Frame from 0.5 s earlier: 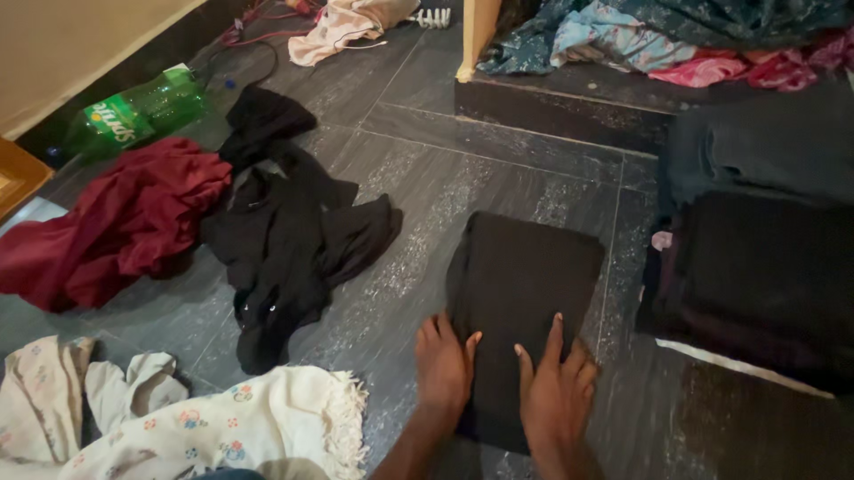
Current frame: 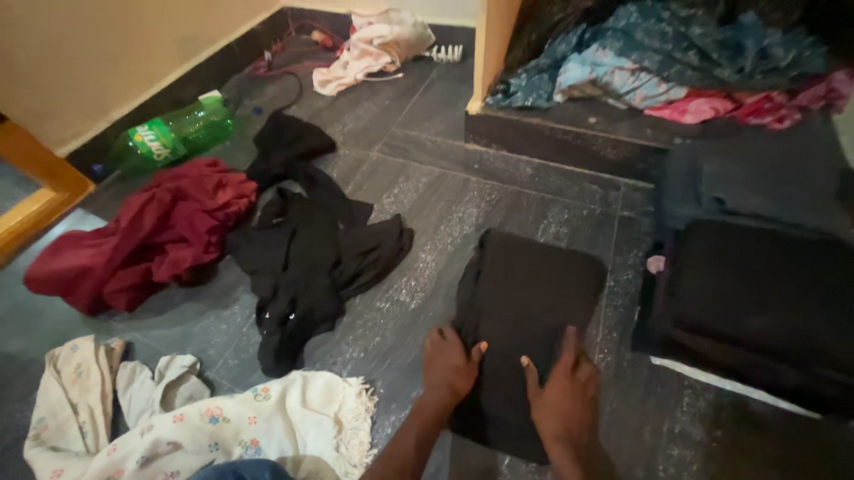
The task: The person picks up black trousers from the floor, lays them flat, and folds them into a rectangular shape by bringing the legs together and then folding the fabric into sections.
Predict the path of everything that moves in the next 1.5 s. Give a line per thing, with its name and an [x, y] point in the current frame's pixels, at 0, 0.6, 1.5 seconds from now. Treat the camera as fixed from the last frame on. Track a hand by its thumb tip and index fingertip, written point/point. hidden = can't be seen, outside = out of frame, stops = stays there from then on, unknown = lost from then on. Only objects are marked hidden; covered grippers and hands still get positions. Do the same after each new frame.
folded black trousers: [523, 340] [537, 333] [802, 166]
left hand: [483, 344]/[449, 324] [478, 344]/[458, 306] [726, 129]/[727, 97]
right hand: [528, 361]/[567, 332] [589, 371]/[595, 338] [842, 188]/outside

